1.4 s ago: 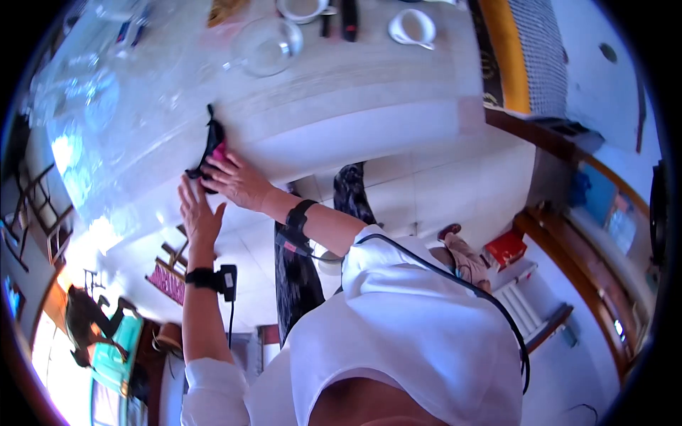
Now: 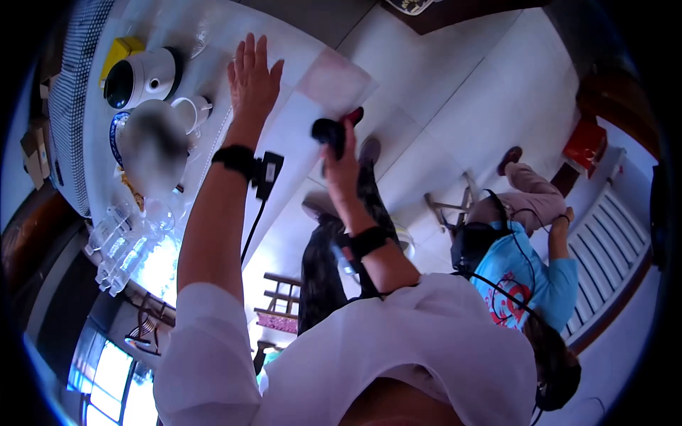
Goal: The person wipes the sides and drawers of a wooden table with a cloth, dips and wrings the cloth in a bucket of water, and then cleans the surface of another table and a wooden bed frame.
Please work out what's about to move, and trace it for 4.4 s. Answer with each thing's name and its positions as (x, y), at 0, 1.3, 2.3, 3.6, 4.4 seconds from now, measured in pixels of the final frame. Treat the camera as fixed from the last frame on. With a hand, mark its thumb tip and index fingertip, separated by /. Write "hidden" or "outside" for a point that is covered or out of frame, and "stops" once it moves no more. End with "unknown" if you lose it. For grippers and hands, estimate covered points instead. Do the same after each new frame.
magenta and black cleaning cloth: (335, 130) (289, 18) (284, 21) outside outside
left hand: (279, 64)/(263, 41) (287, 59)/(263, 34) outside outside/(158, 2) outside/(158, 1)
right hand: (331, 142)/(352, 121) (296, 25)/(294, 18) (285, 22)/(280, 20) outside outside

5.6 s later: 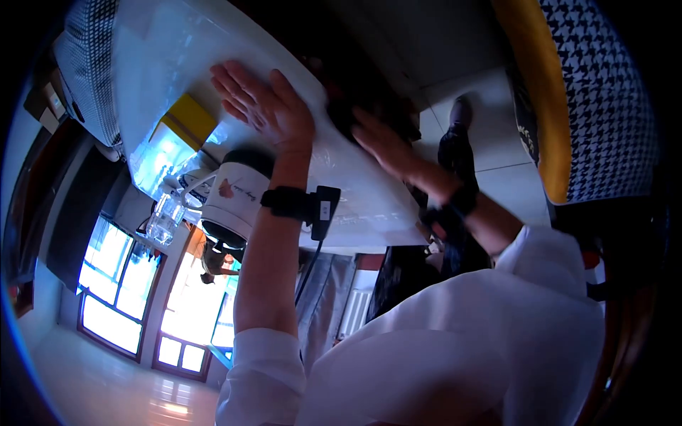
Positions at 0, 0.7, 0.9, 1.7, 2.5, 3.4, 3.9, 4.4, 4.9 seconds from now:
magenta and black cleaning cloth: (343, 112) (375, 152) (418, 205) (404, 170) (355, 108) (375, 134) (422, 132) (404, 135) (414, 146)
left hand: (281, 72)/(229, 63) (287, 75)/(231, 61) (291, 78)/(238, 61) (232, 85)/(228, 57) (278, 77)/(227, 63) (285, 82)/(256, 59) (261, 90)/(250, 73) (231, 95)/(225, 71) (253, 83)/(230, 62)
right hand: (352, 134)/(351, 108) (384, 182)/(383, 153) (424, 217)/(419, 204) (411, 183)/(402, 165) (352, 145)/(334, 124) (382, 166)/(374, 139) (425, 138)/(422, 128) (405, 140)/(404, 128) (408, 149)/(412, 137)

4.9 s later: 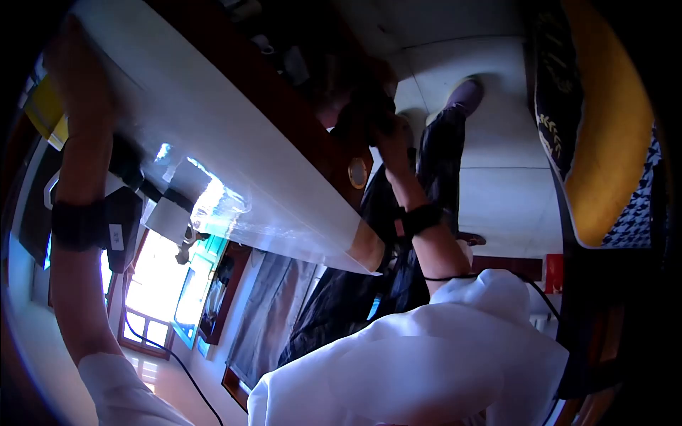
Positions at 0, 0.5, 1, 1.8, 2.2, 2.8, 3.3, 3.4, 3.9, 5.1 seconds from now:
magenta and black cleaning cloth: (378, 119) (367, 130) (370, 135) (388, 74) (382, 42) (347, 42) (333, 23) (334, 42) (322, 37) outside
right hand: (369, 122)/(379, 107) (370, 119)/(368, 122) (375, 127)/(358, 129) (371, 91)/(379, 79) (361, 50)/(386, 26) (350, 70)/(336, 59) (351, 59)/(325, 53) (345, 71)/(324, 62) (334, 71)/(315, 67) outside

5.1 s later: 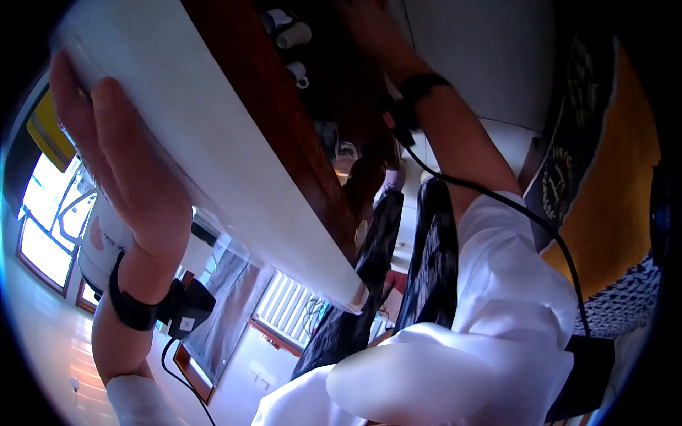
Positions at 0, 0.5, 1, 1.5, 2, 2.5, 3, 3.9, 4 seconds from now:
magenta and black cleaning cloth: (352, 5) (364, 6) outside (418, 192) (401, 302) (349, 248) (324, 180) (339, 156) (332, 168)
left hand: (219, 126)/(124, 80) (112, 100)/(66, 49) (118, 105)/(61, 51) (130, 83)/(71, 38) (228, 49)/outside (346, 302)/(371, 300) (302, 220)/(338, 259) (351, 305)/(367, 294) (347, 309)/(367, 301)
right hand: (349, 30)/(338, 19) (364, 35)/(350, 22) (354, 38)/(338, 24) (436, 172)/(437, 155) (421, 305)/(418, 294) (362, 248)/(356, 239) (333, 177)/(333, 168) (346, 160)/(345, 147) (340, 171)/(338, 158)

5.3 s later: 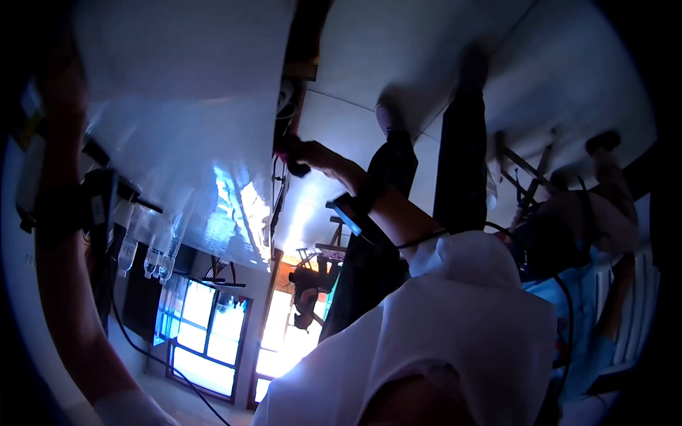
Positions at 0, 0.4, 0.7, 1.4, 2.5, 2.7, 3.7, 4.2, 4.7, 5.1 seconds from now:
magenta and black cleaning cloth: (291, 154) (353, 141) (427, 111) hidden hidden hidden hidden hidden hidden hidden
right hand: (291, 155)/(282, 147) (356, 141)/(346, 136) (454, 98)/(425, 91) unknown

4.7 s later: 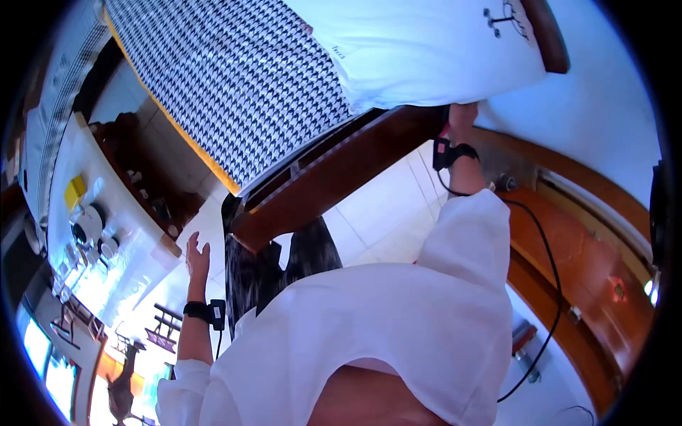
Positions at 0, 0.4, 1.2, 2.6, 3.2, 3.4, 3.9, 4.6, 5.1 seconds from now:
magenta and black cleaning cloth: (447, 130) (429, 119) (335, 156) (253, 202) (252, 219) (290, 197) (294, 236) (323, 219) (340, 187)
left hand: (206, 245)/(196, 232) (218, 230)/(207, 216) (230, 204)/(225, 201) (199, 266)/(201, 263) (218, 226)/(218, 216) (227, 227)/(224, 214) (287, 227)/(288, 208) (327, 214)/(319, 194) (289, 204)/(296, 181)
right hand: (454, 94)/(464, 85) (428, 113)/(444, 101) (296, 162)/(307, 167) (247, 222)/(245, 213) (248, 231)/(234, 223) (279, 193)/(276, 185) (327, 205)/(282, 210) (330, 242)/(326, 207) (396, 198)/(401, 175)

